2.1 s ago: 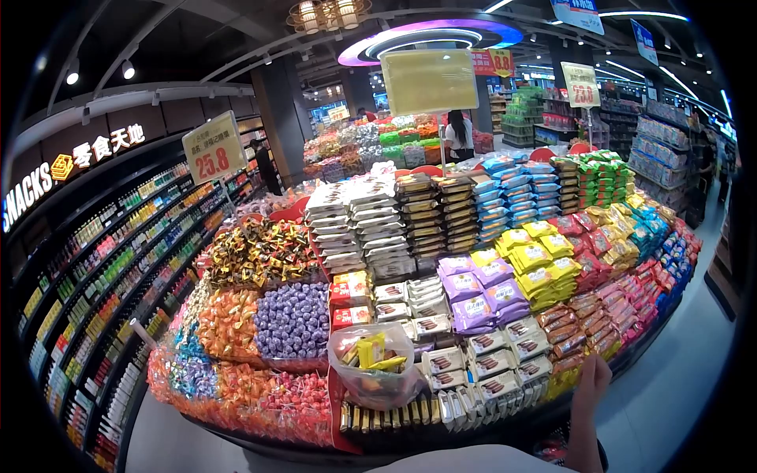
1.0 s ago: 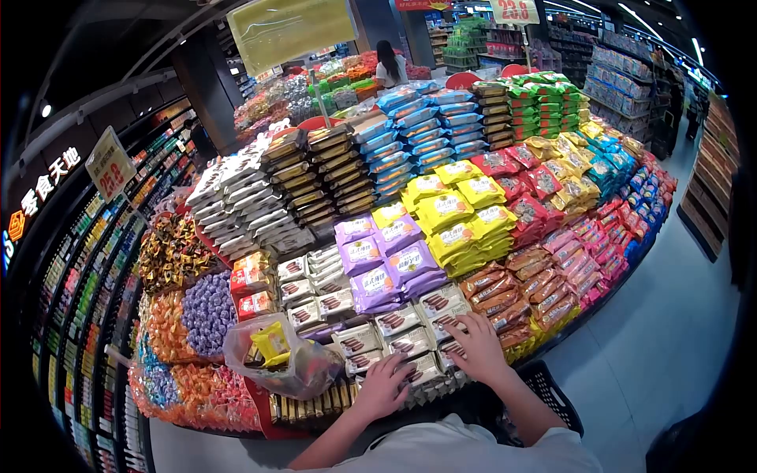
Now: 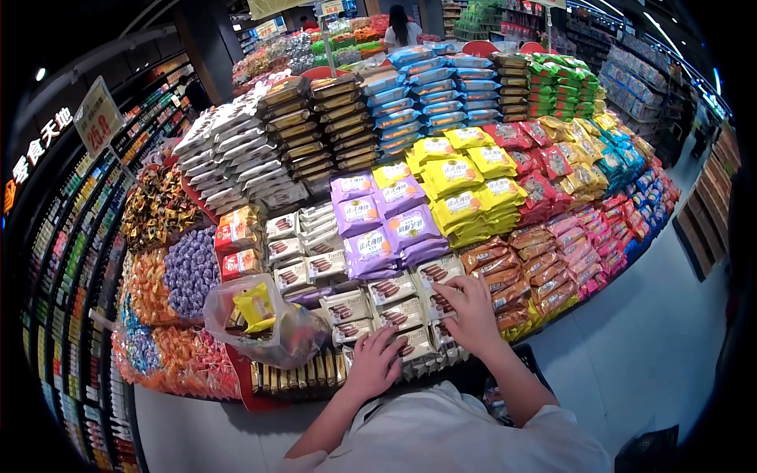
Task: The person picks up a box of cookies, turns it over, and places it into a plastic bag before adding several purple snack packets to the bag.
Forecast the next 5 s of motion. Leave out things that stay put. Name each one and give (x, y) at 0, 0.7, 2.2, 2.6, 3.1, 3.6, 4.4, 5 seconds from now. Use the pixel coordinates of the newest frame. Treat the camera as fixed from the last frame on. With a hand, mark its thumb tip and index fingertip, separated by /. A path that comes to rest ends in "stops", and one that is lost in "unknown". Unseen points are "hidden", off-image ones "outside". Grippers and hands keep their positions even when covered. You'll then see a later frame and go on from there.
cream Franzzi cookie pack: (414, 344) (407, 328) (410, 336) (407, 333) (379, 328) (350, 332) (351, 339) (353, 331)
left hand: (398, 362)/(404, 338) (401, 356)/(379, 312) (387, 359)/(376, 319) (378, 351)/(372, 304) (369, 344)/(360, 313) (340, 345)/(334, 320) (331, 353)/(327, 325) (335, 344)/(330, 316)
right hand: (447, 317)/(437, 286) (415, 348)/(403, 313) (426, 364)/(439, 345) (428, 356)/(431, 343) (420, 352)/(418, 326) (416, 359)/(407, 330) unknown

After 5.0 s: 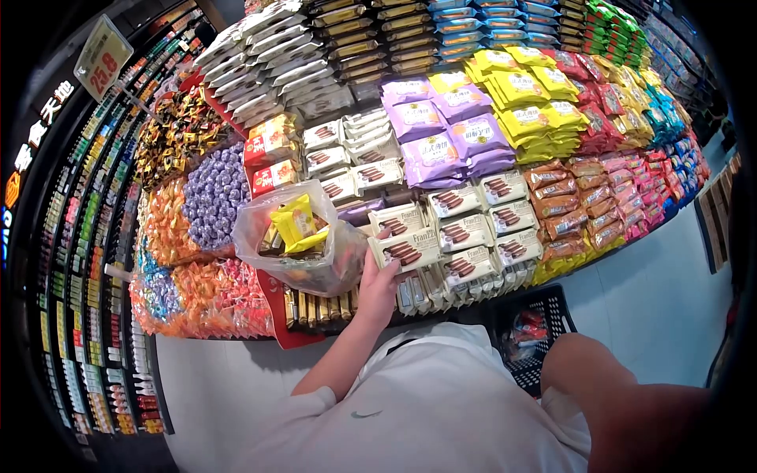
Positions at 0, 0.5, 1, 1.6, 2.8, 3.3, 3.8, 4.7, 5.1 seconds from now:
cream Franzzi cookie pack: (406, 251) (425, 240) (425, 232) (405, 244) (409, 245) (403, 245) (402, 246) (412, 244) (417, 235)
left hand: (396, 263)/(388, 231) (419, 250)/(406, 220) (423, 242)/(408, 212) (404, 254)/(386, 227) (404, 256)/(388, 227) (400, 254)/(382, 228) (398, 255)/(382, 231) (406, 254)/(391, 229) (412, 248)/(398, 221)

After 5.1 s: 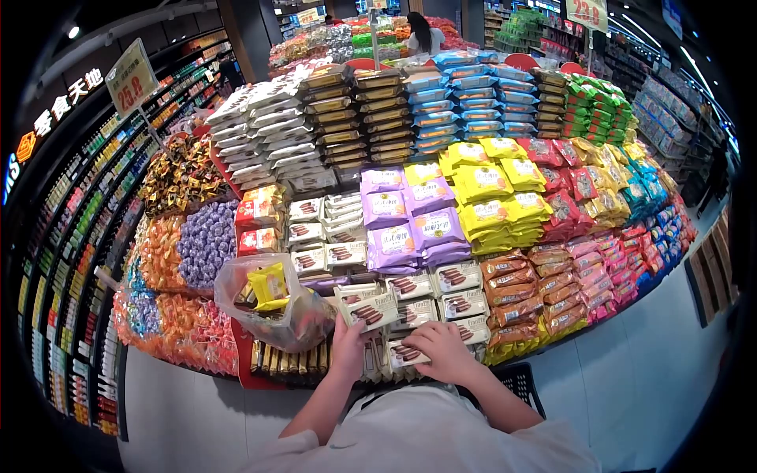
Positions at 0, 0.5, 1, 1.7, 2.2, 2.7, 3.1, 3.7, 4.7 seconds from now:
cream Franzzi cookie pack: (370, 312) (381, 317) (365, 329) (353, 324) stops
cream Franzzi cookie pack: (410, 351) (415, 337) (382, 343) (328, 356) (331, 373) (408, 355) (425, 350) (418, 356) (418, 356)
left hand: (362, 323)/(355, 298) (371, 325)/(366, 300) (364, 339)/(360, 314) (318, 353)/(326, 341) (311, 363)/(328, 352) (300, 377)/(317, 358) (291, 377)/(306, 363) (289, 389)/(304, 378) (304, 401)/(321, 391)
right hand: (419, 365)/(407, 341) (419, 353)/(411, 327) (383, 361)/(372, 336) (318, 374)/(305, 335) (314, 387)/(308, 350) (397, 372)/(386, 339) (414, 367)/(404, 329) (402, 341)/(403, 310) (414, 339)/(427, 312)

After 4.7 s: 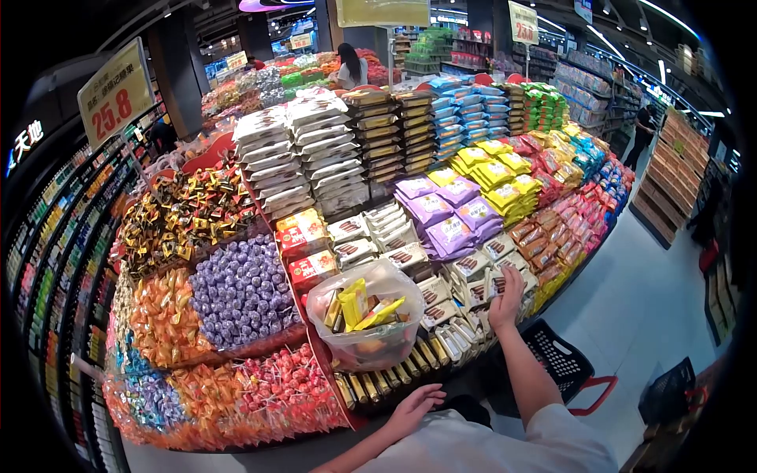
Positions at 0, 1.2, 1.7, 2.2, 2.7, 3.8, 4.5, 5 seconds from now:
cream Franzzi cookie pack: (487, 317) (487, 317) (487, 317) (522, 327) (532, 296) (542, 265) (520, 289) (502, 299)
cream Franzzi cookie pack: (478, 292) (478, 292) (478, 292) (478, 292) (478, 292) (475, 311) (500, 296) (476, 295)
left hand: (432, 401)/(439, 385) (420, 401)/(426, 386) (446, 397)/(452, 381) (461, 350)/(464, 332) (466, 308)/(469, 295) (469, 304)/(459, 298) (512, 305)/(497, 288) (473, 293)/(470, 293)
right hand: (501, 295)/(504, 268) (519, 301)/(528, 281) (486, 328)/(514, 300) (519, 329)/(537, 311) (535, 302)/(550, 284) (551, 268)/(560, 248) (541, 294)/(549, 273) (529, 313)/(526, 294)

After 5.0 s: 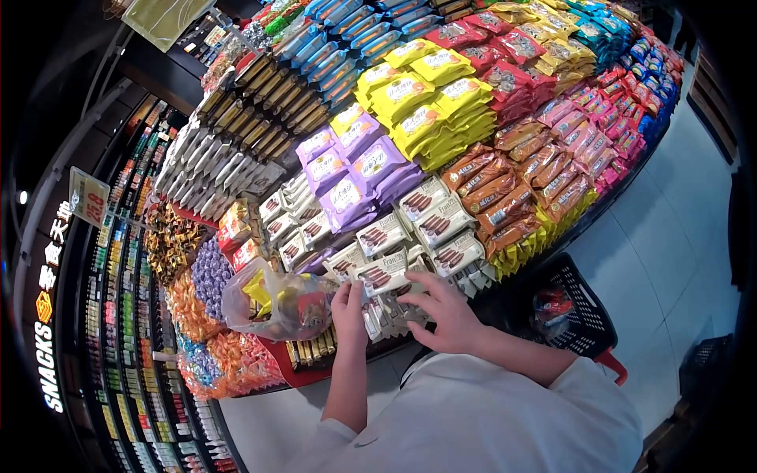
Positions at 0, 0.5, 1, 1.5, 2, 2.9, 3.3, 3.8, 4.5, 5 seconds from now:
cream Franzzi cookie pack: (382, 274) (392, 257) stops
stack of purple snack packets: (345, 201) (345, 201) (345, 201) (345, 201) (345, 201) (345, 201) (345, 201) (345, 201) (345, 201) (293, 179)
left hand: (358, 282)/(364, 277) (373, 262)/(362, 262) (381, 266)/(374, 263) (374, 261)/(355, 246) (387, 249)/(373, 221) (380, 245)/(365, 227) (377, 262)/(364, 243) (375, 308)/(362, 287) (339, 337)/(332, 318) (343, 342)/(341, 321)
right hand: (414, 324)/(403, 301) (419, 326)/(409, 309) (418, 328)/(409, 310) (416, 334)/(404, 319) (413, 331)/(401, 316) (407, 326)/(396, 308) (411, 327)/(398, 314) (363, 252)/(335, 223) (345, 234)/(306, 201) (302, 198)/(269, 163)

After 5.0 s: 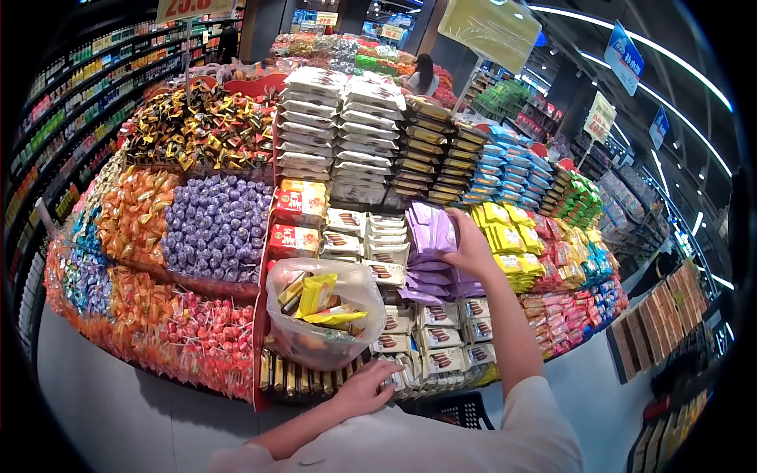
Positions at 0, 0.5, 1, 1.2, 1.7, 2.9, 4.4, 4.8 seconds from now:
bunch of purple snack packets: (427, 284) (427, 284) (427, 284) (427, 284) (422, 276) (435, 291) (400, 397) (397, 397)
left hand: (393, 387)/(402, 368) (372, 384)/(380, 364) (379, 386)/(388, 368) (381, 388)/(390, 372) (381, 386)/(390, 369) (402, 383)/(408, 350) (394, 373)/(419, 372) (392, 373)/(415, 372)
right hand: (441, 253)/(447, 210) (430, 226)/(429, 194) (426, 275)/(428, 249) (420, 305)/(422, 278) (426, 291)/(426, 265) (435, 310)/(439, 280) (437, 270)/(429, 266) (430, 281)/(427, 276)

